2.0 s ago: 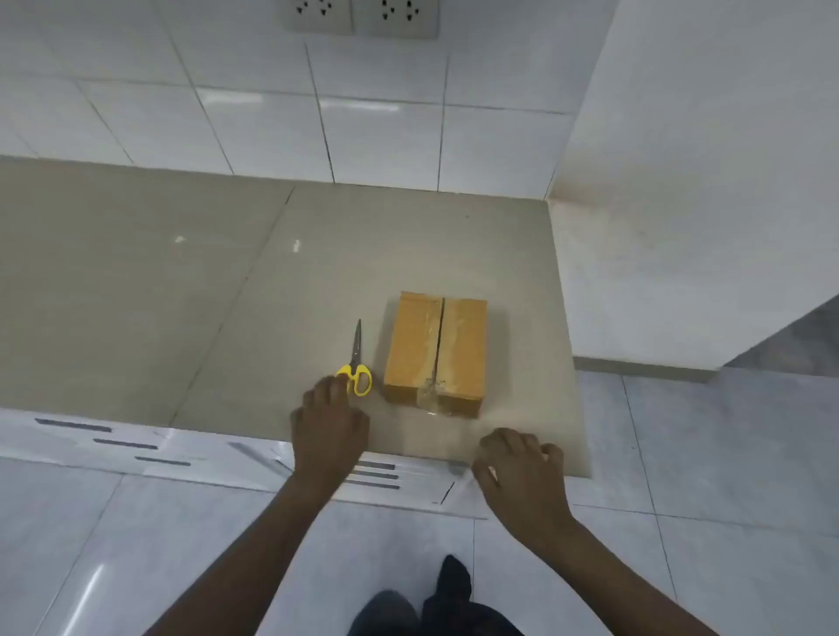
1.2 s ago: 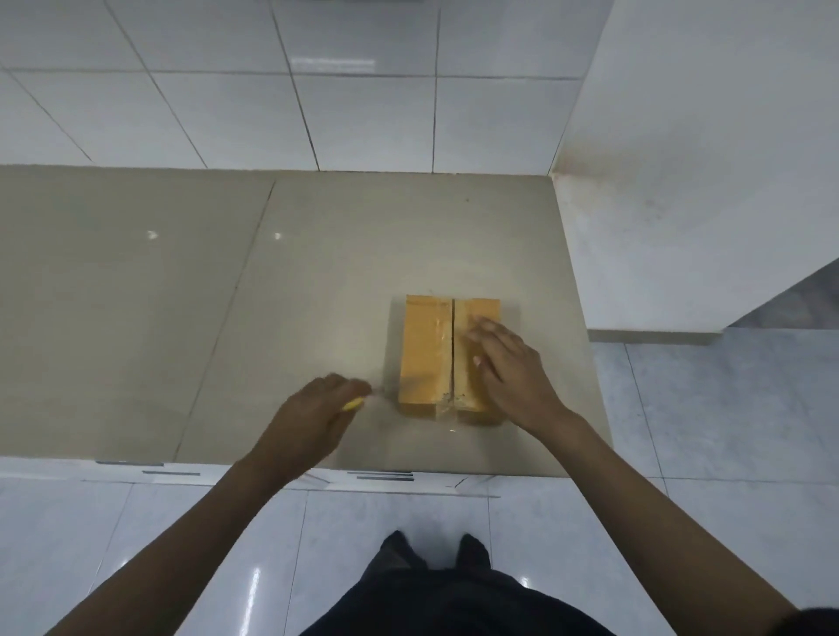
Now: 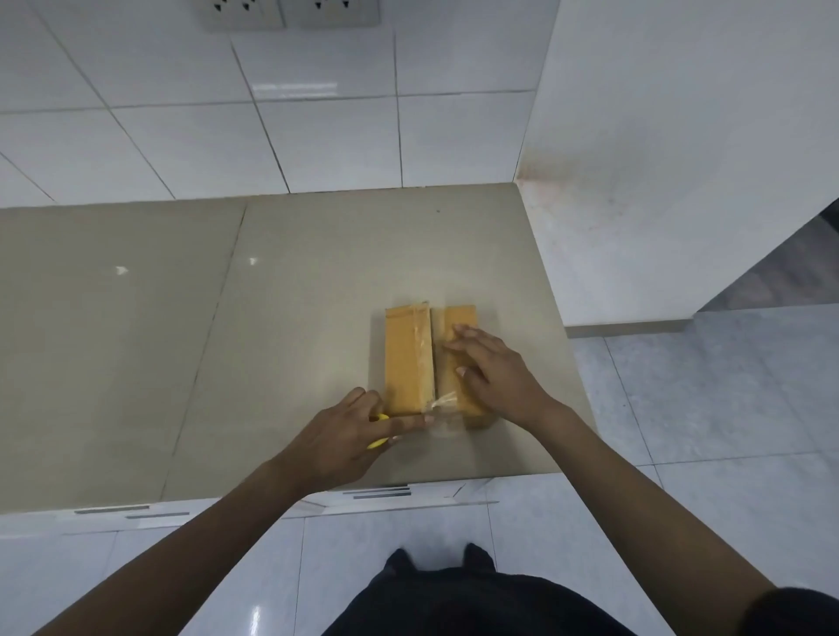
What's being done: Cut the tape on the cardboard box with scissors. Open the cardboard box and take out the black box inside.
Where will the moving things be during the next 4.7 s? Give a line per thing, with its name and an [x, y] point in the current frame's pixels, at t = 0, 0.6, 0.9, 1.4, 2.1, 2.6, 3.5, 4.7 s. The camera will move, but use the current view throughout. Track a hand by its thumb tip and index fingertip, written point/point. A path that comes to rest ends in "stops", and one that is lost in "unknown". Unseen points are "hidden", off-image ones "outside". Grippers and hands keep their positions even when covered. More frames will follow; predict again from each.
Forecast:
yellow-handled scissors: [397, 426] [406, 454] [348, 476] [350, 392] [351, 400] stops
clear tape strip: [434, 357] [434, 357] [434, 357] [437, 360] [624, 298] hidden hidden hidden
left hand: [400, 436]/[430, 409] [400, 456]/[424, 395] [337, 493]/[363, 444] [369, 408]/[343, 383] [440, 381]/[405, 335] [441, 380]/[407, 333] [394, 390]/[402, 335] [419, 384]/[380, 339]
right hand: [461, 368]/[448, 344] [455, 397]/[438, 368] [458, 396]/[447, 384] [446, 406]/[445, 400] [674, 309]/[662, 306] [572, 386]/[566, 396] [436, 406]/[464, 352] [517, 351]/[489, 345]

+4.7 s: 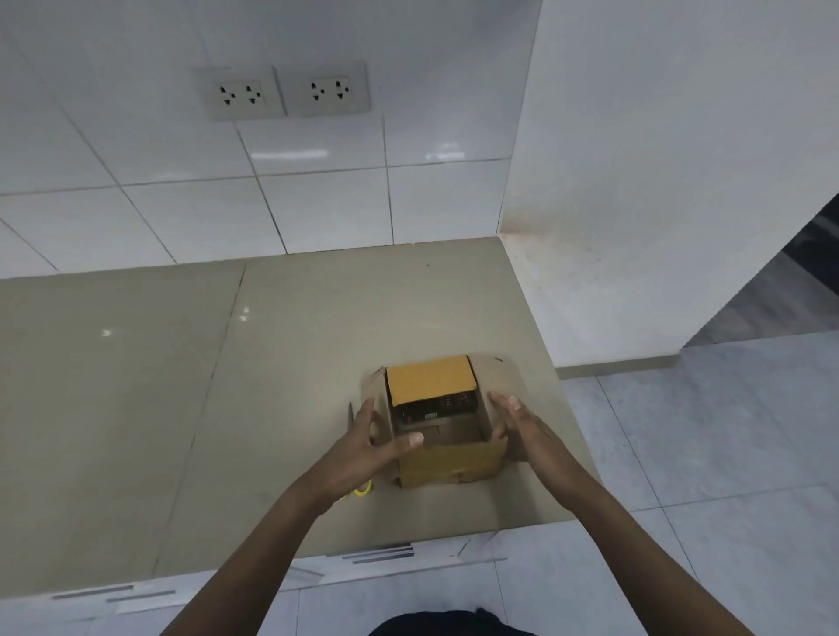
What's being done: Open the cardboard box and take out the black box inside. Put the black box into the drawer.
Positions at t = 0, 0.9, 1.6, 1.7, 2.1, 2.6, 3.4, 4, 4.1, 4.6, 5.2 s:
small black box: [434, 409] [434, 409] [442, 399] [443, 392] [401, 478] [341, 533] [343, 512] [328, 586] [344, 618] [383, 628] hidden
white drawer: [375, 548] [375, 548] [375, 548] [375, 548] [375, 548] [375, 548] [357, 561] [352, 625] [349, 626] [349, 626] [357, 559]
left hand: [420, 436]/[379, 392] [425, 484]/[383, 403] [420, 476]/[395, 396] [419, 477]/[392, 395] [386, 507]/[369, 464] outside/[324, 628] [323, 588]/[368, 576] outside outside outside [333, 574]/[371, 558]
right hand: [512, 399]/[485, 394] [452, 372]/[460, 351] [457, 406]/[455, 381] [457, 404]/[461, 381] [428, 484]/[434, 455] [370, 526]/[379, 488] [372, 509]/[382, 473] [366, 573]/[374, 533] [377, 614]/[385, 579] [392, 603]/[389, 582] [371, 586]/[373, 521]

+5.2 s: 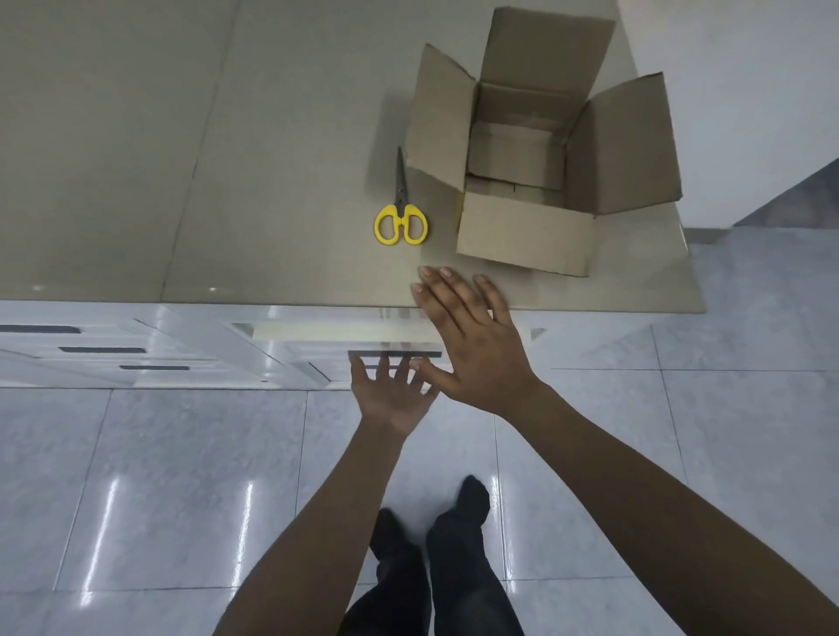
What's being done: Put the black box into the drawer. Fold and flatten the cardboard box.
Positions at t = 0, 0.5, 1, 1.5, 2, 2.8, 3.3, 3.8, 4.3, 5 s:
yellow-handled scissors: [401, 206] [401, 206] [405, 205] [410, 188] [415, 171] [450, 58] [500, 18] [419, 206] [424, 214] [424, 214]
brown cardboard box: [527, 160] [527, 160] [540, 131] [533, 128] [545, 136] [535, 125] [538, 125] [545, 102] [564, 100] [528, 76]
clear tape strip: hidden hidden hidden hidden hidden [558, 143] [558, 143] [558, 143] [584, 120] outside
left hand: [363, 345]/[401, 342] [403, 322]/[436, 342] [417, 212]/[394, 188] [406, 212]/[395, 205] [382, 225]/[392, 207] [386, 77]/[452, 40] [449, 57]/outside [427, 227]/[407, 185] [592, 45]/[600, 12] outside
right hand: [415, 348]/[424, 282] [438, 325]/[444, 287] [543, 249]/[533, 211] [555, 209]/[536, 189] [596, 94]/[575, 75] [570, 134]/[570, 20] [567, 130]/[575, 18] [572, 97]/[581, 81] [593, 121]/[590, 122] outside

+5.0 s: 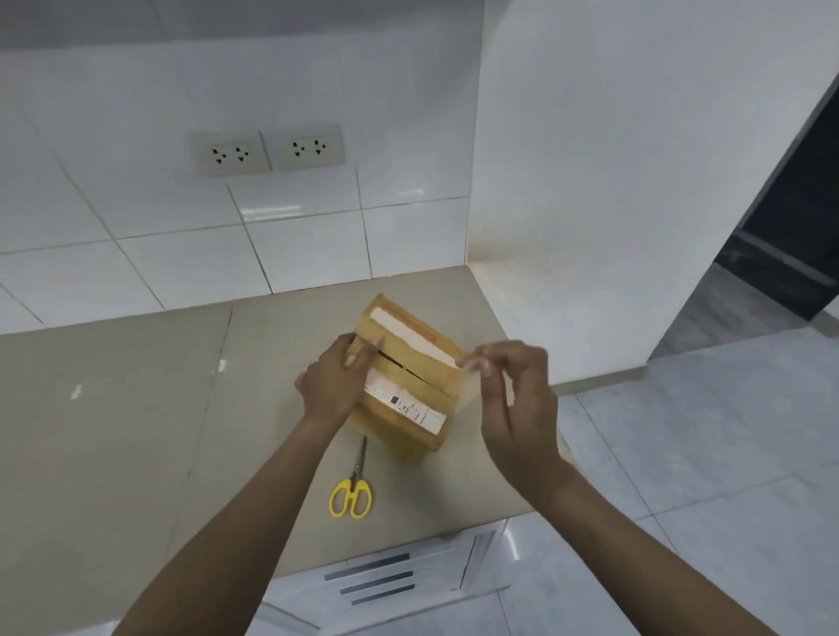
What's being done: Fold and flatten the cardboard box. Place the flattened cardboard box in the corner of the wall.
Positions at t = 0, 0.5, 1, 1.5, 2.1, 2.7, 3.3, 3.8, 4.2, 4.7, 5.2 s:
brown cardboard box: [408, 376] [385, 408] [398, 418] [399, 413] [421, 418] [418, 410] [420, 408] [404, 398] [415, 335] [407, 411] [409, 412]
clear tape strip: [467, 383] [517, 331] hidden hidden hidden hidden hidden hidden hidden hidden hidden
left hand: [373, 336]/[365, 339] [342, 364]/[344, 387] [361, 365]/[358, 389] [359, 363]/[354, 388] [399, 424]/[393, 404] [407, 381]/[367, 390] [420, 406]/[359, 374] [335, 393]/[348, 381] [342, 337]/[361, 306] [386, 436]/[380, 414] [404, 431]/[377, 393]
right hand: [489, 358]/[481, 350] [549, 306]/[548, 293] [582, 456]/[604, 434] [540, 464]/[606, 436] [458, 379]/[476, 361] [427, 397]/[466, 345] [468, 370]/[481, 352] [471, 351]/[468, 333] [497, 335]/[485, 305] [469, 427]/[481, 390] [441, 418]/[449, 380]

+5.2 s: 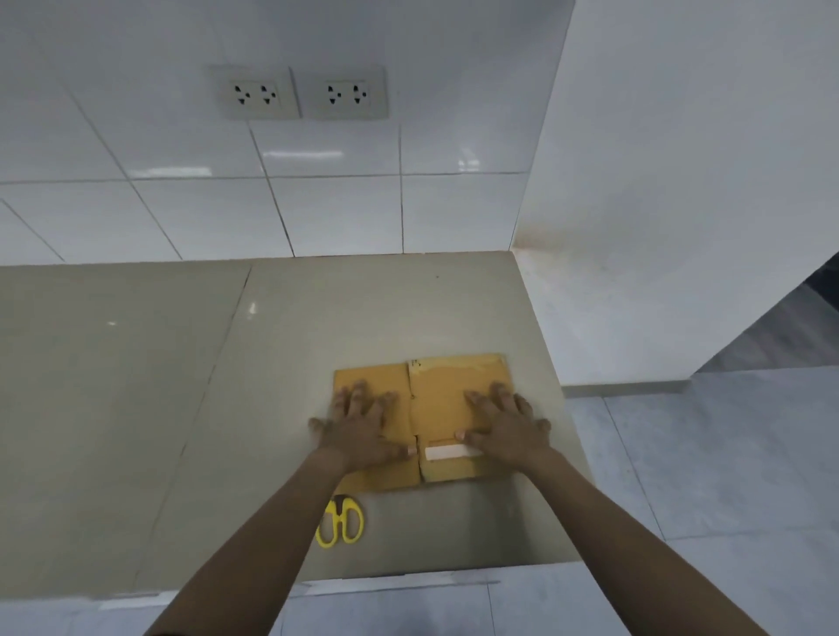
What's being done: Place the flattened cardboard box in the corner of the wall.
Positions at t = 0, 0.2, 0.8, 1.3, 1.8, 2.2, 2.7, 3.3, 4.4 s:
brown cardboard box: [422, 421] [424, 422] [451, 426] [534, 544] [716, 562] outside [787, 445] [668, 411] [571, 424]
left hand: [414, 445]/[390, 393] [347, 407]/[315, 402] [358, 406]/[351, 398] [409, 525]/[408, 500] [580, 530]/[575, 497] [721, 503]/[712, 474] [698, 425]/[681, 404] [621, 408]/[600, 389] [548, 429]/[542, 421]
right hand: [457, 434]/[473, 389] [482, 413]/[514, 384] [543, 416]/[548, 377] [662, 541]/[670, 489] outside outside outside [720, 411]/[716, 393] [597, 425]/[596, 414]

